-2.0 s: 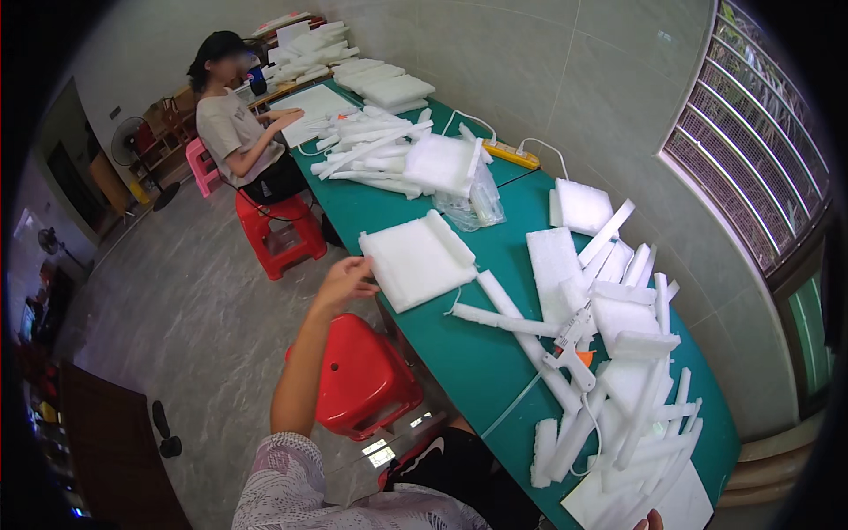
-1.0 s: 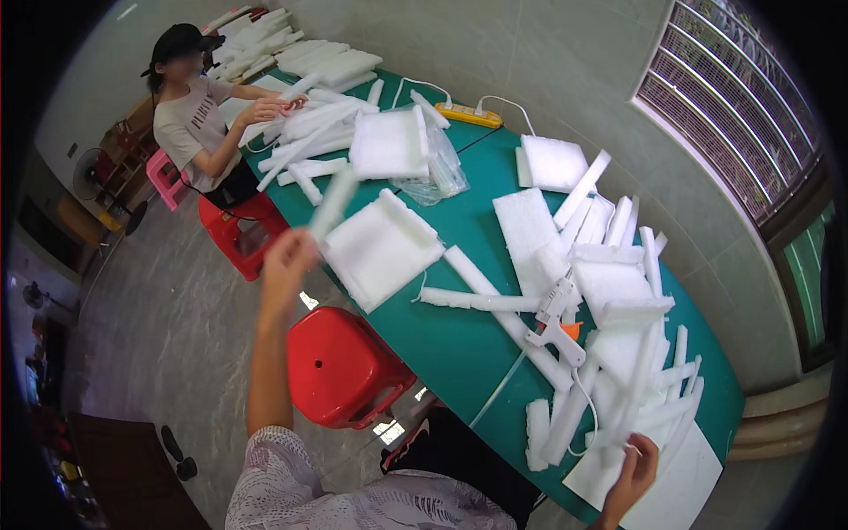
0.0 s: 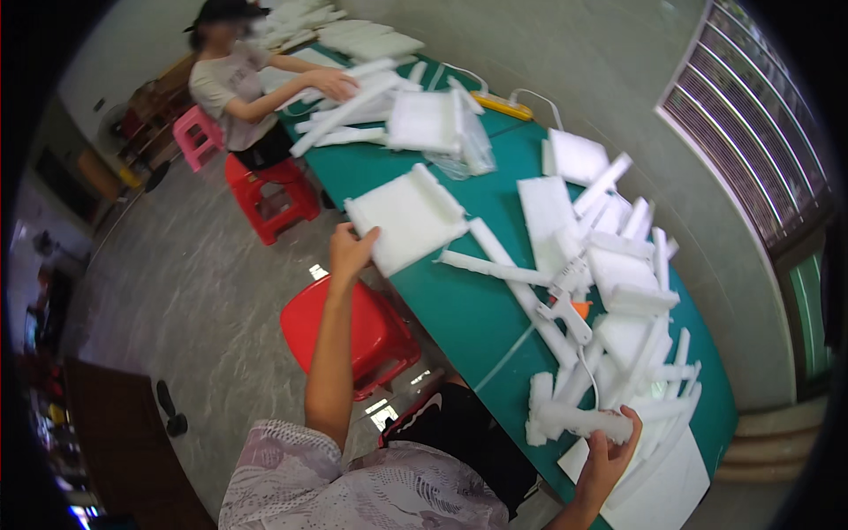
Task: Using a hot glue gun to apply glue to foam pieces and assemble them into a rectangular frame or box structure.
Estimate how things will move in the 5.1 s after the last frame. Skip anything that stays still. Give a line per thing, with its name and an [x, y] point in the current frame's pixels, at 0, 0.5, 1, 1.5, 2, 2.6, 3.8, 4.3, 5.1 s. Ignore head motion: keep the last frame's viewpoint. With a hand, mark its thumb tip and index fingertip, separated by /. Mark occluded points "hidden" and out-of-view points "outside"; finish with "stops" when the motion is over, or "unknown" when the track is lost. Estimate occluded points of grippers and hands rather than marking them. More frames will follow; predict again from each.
square white foam panel with raised edges: [407, 219] [353, 228] [392, 290] [455, 336] [442, 330] [448, 341] [475, 377] [474, 371] [463, 362]
short ragged white foam strip: [586, 421] [598, 413] [568, 369] stops
white hot glue gun with orange trigger: [564, 301] [564, 301] [564, 301] [564, 287] [607, 295] [625, 309] [590, 347] [601, 361] [615, 385]
short thick white foam strip: [568, 245] [568, 245] [568, 245] [568, 245] [574, 244] [580, 273] [569, 313] stops
left hand: [375, 231]/[352, 228] [316, 240]/[318, 234] [341, 296]/[331, 267] [407, 330]/[404, 289] [392, 322]/[390, 283] [404, 323]/[411, 285] [438, 350]/[458, 306] [435, 345]/[454, 301] [417, 335]/[438, 293]
right hand: [594, 432]/[623, 408] [598, 429]/[622, 415] [577, 388]/[594, 367] [574, 325]/[574, 308] [606, 315]/[611, 298] [642, 323]/[643, 305] [574, 369]/[582, 351] [588, 381]/[597, 369] [603, 407]/[615, 395]

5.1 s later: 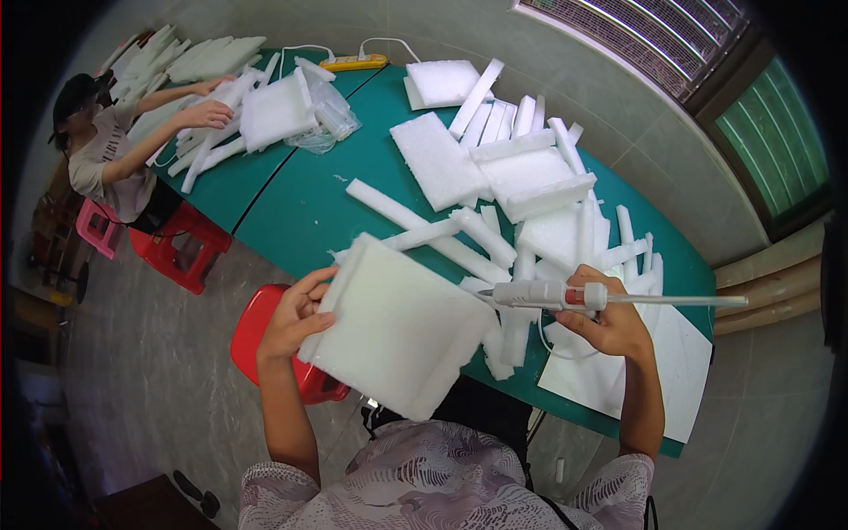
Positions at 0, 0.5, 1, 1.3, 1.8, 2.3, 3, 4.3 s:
square white foam panel with raised edges: [396, 326] [342, 321] [344, 314] [347, 310] [355, 303] [376, 293] [390, 317] [409, 322]
white hot glue gun with orange trigger: [553, 295] [508, 185] [505, 202] [496, 207] [490, 222] stops
short thick white foam strip: [484, 237] [484, 237] [484, 237] [484, 237] [475, 220] [462, 197] [430, 239] [432, 259]
white foam tray with raised edges: [531, 176] [541, 161] [532, 159] stops
left hand: [333, 321]/[339, 270] [285, 321]/[286, 286] [290, 316]/[289, 280] [293, 311]/[291, 274] [296, 304]/[291, 267] [317, 292]/[314, 248] [332, 309]/[335, 254] [354, 311]/[355, 260]
right hand: [556, 321]/[565, 302] [533, 199]/[531, 177] [569, 216]/[545, 176] [541, 242]/[515, 224] [462, 224]/[461, 221] [465, 207]/[457, 149] [413, 268]/[398, 226] [434, 265]/[436, 234]

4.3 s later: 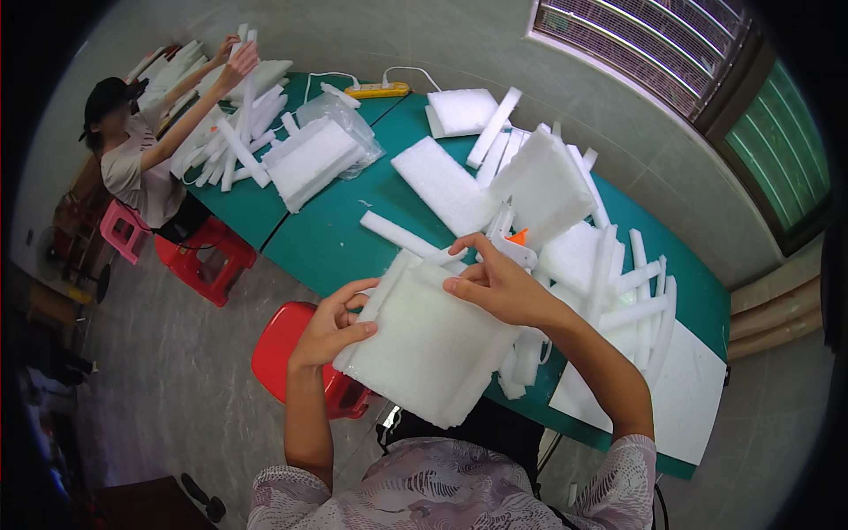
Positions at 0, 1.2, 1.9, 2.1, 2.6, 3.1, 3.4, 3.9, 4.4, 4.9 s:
square white foam panel with raised edges: [425, 339] [433, 283] [551, 325] [587, 315] [596, 315] [600, 313] [596, 315] [582, 310] [557, 296] [545, 294]
short thick white foam strip: [448, 281] [427, 216] [584, 262] [632, 258] [640, 265] [638, 265] [635, 267] [624, 260] [601, 249] [585, 245]
long white foam strip: hidden hidden [228, 157] [228, 157] [228, 157] [228, 157] [228, 157] [230, 151] [240, 141] [227, 90]
left hand: [373, 327]/[377, 280] [370, 298]/[359, 268] [283, 220]/[283, 215] [268, 226]/[265, 220] [250, 197]/[247, 192] [237, 197]/[226, 182] [228, 184]/[223, 166] [225, 169]/[217, 160] [232, 160]/[221, 142] [222, 77]/[211, 67]
right hand: [449, 286]/[453, 257] [580, 357]/[592, 302] [611, 369]/[601, 329] [638, 364]/[626, 334] [620, 380]/[639, 353] [619, 382]/[642, 355] [618, 382]/[639, 357] [608, 378]/[629, 351] [617, 337]/[608, 307] [603, 331]/[597, 303]

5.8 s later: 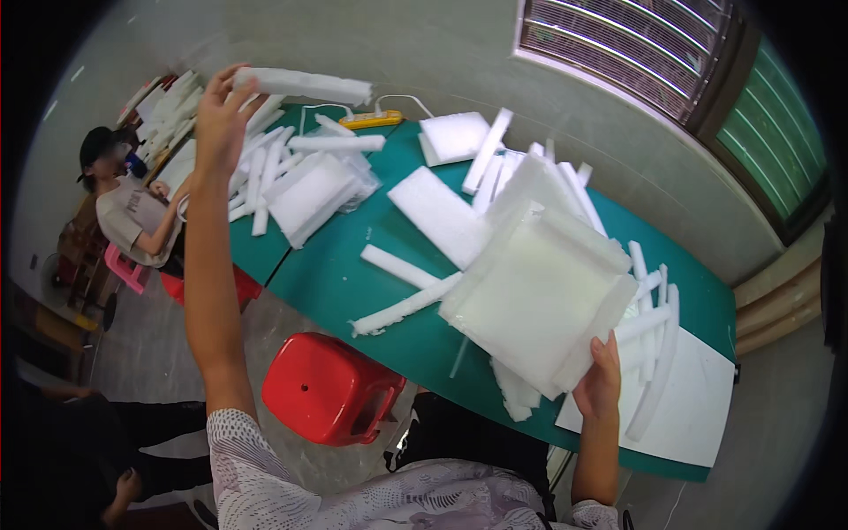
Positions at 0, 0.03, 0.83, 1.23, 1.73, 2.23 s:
square white foam panel with raised edges: [538, 298] [541, 299] [535, 291] [543, 292] [522, 296] [385, 288]
short thick white foam strip: [580, 238] [586, 240] [598, 251] [604, 259] [582, 272] [434, 259]
long white foam strip: [302, 86] [314, 81] [484, 331] [489, 340] [462, 332] [341, 341]
left hand: [245, 79]/[243, 65] [242, 82]/[243, 67] [434, 290]/[425, 260] [464, 298]/[446, 264] [436, 282]/[428, 254] [300, 294]/[287, 271]
right hand: [596, 341]/[591, 306] [597, 340]/[593, 305] [564, 347]/[578, 313] [559, 353]/[575, 318] [521, 361]/[543, 325] [509, 386]/[508, 358]

